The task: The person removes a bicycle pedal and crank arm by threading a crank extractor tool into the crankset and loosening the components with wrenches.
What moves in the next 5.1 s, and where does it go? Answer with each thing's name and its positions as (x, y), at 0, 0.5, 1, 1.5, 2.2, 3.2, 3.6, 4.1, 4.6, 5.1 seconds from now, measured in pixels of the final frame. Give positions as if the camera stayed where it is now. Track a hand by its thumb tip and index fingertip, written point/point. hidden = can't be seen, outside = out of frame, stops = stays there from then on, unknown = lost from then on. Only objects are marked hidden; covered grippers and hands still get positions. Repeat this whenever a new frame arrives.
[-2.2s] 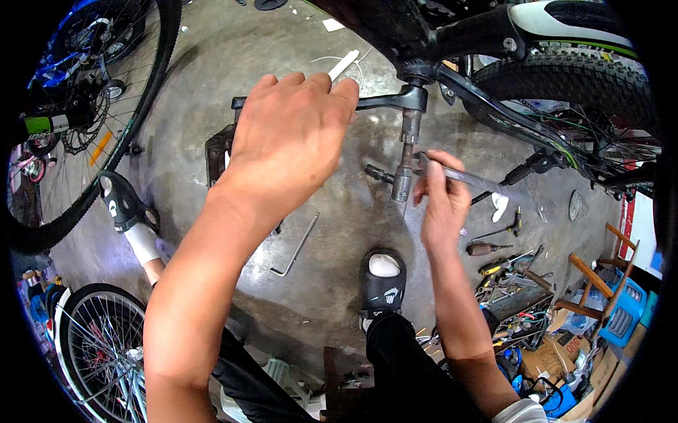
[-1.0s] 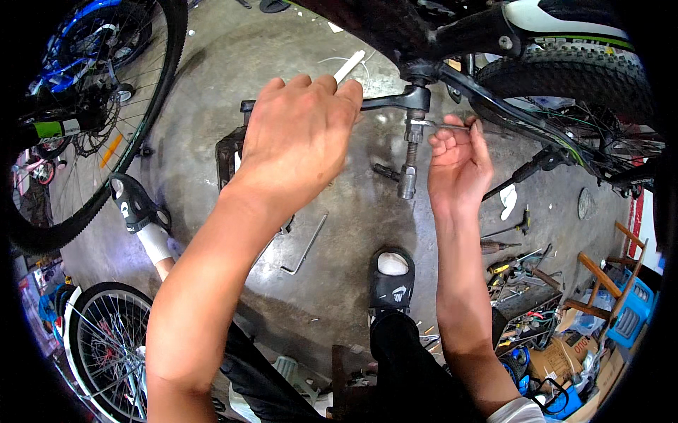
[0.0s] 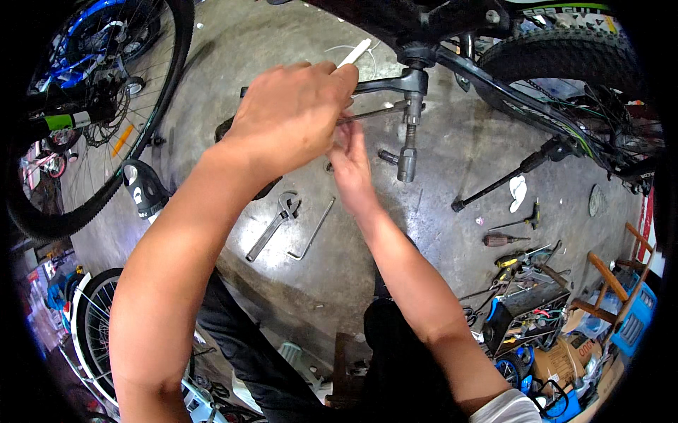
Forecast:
steel open-end wrench: (367, 114) (358, 139) (484, 136) (467, 121) (372, 135) (480, 132) (454, 116) (363, 125) (481, 137) (476, 129)
left hand: (338, 102)/(329, 91) (347, 101)/(332, 89) (373, 102)/(336, 95) (363, 100)/(327, 95) (358, 101)/(322, 100) (356, 99)/(320, 98) (358, 97)/(325, 94) (352, 98)/(323, 95) (345, 96)/(326, 96) (330, 98)/(334, 97)
right hand: (326, 139)/(344, 111) (334, 159)/(333, 155) (534, 167)/(529, 150) (501, 138)/(512, 138) (348, 172)/(344, 168) (531, 164)/(535, 149) (468, 127)/(477, 121) (331, 144)/(321, 137) (525, 177)/(523, 160) (538, 159)/(532, 140)

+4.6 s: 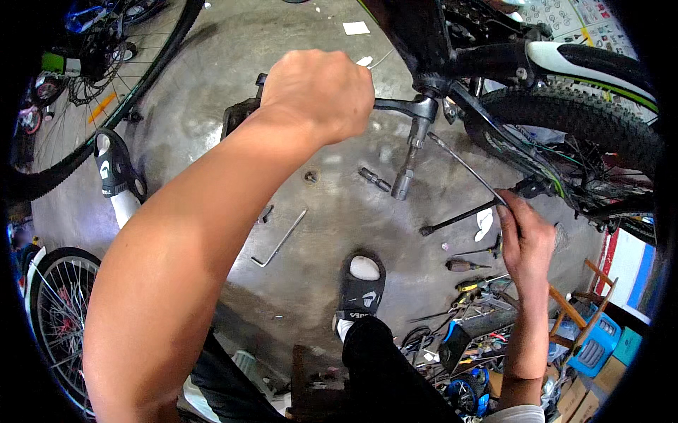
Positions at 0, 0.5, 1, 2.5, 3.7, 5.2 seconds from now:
steel open-end wrench: (468, 168) (471, 160) (467, 158) (472, 163) (438, 220) (352, 148)
left hand: (351, 107)/(331, 103) (336, 106)/(337, 106) (345, 104)/(332, 103) (344, 105)/(335, 104) (351, 106)/(334, 99) (388, 73)/(347, 90)
right hand: (504, 208)/(505, 193) (523, 194)/(521, 177) (498, 184)/(507, 184) (506, 200)/(507, 184) (442, 225)/(440, 216) (309, 143)/(296, 150)

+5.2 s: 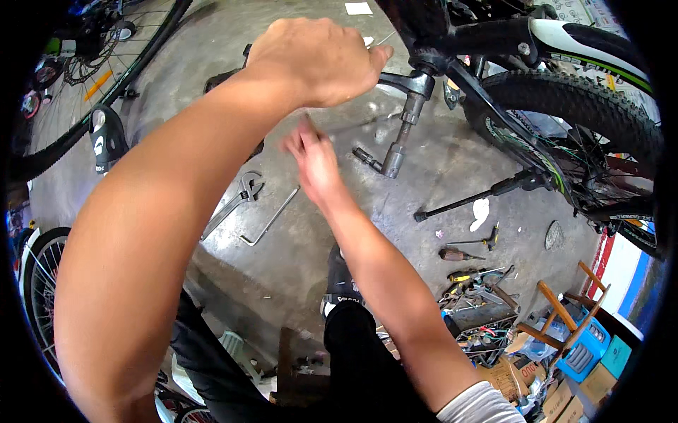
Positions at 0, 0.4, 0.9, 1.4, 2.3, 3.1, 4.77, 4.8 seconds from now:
steel open-end wrench: (344, 128) (476, 155) (463, 135) (445, 135) (457, 169) (463, 136) (464, 129) (465, 127)
left hand: (381, 50)/(340, 68) (374, 49)/(329, 69) (374, 51)/(326, 71) (372, 46)/(324, 69) (371, 53)/(326, 75) (372, 52)/(326, 75) (372, 55)/(333, 79) (372, 55)/(332, 80)
right hand: (301, 122)/(288, 128) (482, 190)/(475, 193) (504, 160)/(525, 171) (457, 161)/(475, 170) (461, 201)/(463, 199) (502, 168)/(510, 165) (521, 163)/(521, 146) (522, 158)/(522, 141)

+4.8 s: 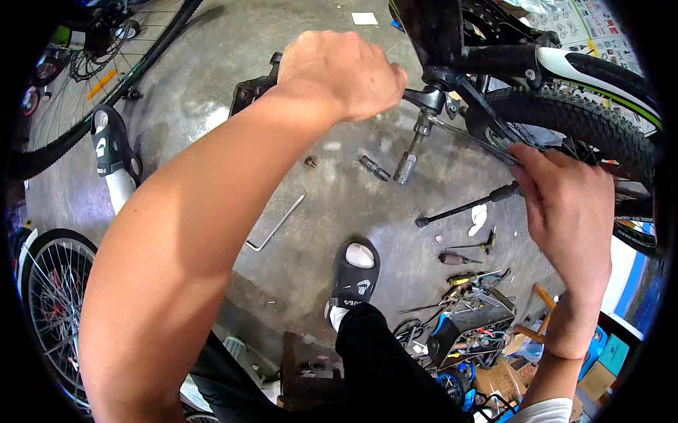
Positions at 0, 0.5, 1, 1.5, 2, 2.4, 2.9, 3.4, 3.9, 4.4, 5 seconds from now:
steel open-end wrench: (477, 142) (487, 141) (380, 117) (356, 116) (468, 185) (464, 117) (454, 129) (460, 139) (399, 123) (428, 152) (479, 131)
left hand: (392, 69)/(350, 90) (405, 64)/(359, 82) (392, 66)/(345, 76) (394, 64)/(350, 75) (389, 64)/(343, 75) (391, 64)/(343, 79) (396, 65)/(349, 80) (387, 66)/(342, 83) (392, 64)/(348, 78) (390, 67)/(346, 83) (384, 72)/(361, 79)
right hand: (527, 170)/(527, 155) (534, 175)/(542, 172) (343, 106)/(340, 110) (288, 102)/(278, 103) (430, 188)/(417, 186) (417, 128)/(404, 129) (452, 170)/(448, 159) (493, 166)/(499, 159) (375, 113)/(374, 121) (422, 168)/(422, 167) (536, 146)/(518, 117)

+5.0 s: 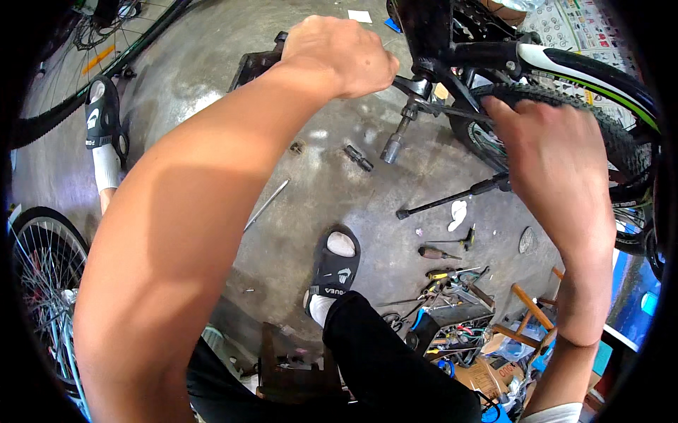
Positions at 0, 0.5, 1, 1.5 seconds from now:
steel open-end wrench: (464, 114) (448, 97) (458, 123) (434, 129)
left hand: (378, 59)/(355, 67) (390, 57)/(355, 67) (382, 51)/(340, 67) (388, 57)/(342, 70)
right hand: (517, 130)/(501, 104) (494, 92)/(495, 98) (491, 145)/(505, 148) (439, 143)/(447, 152)

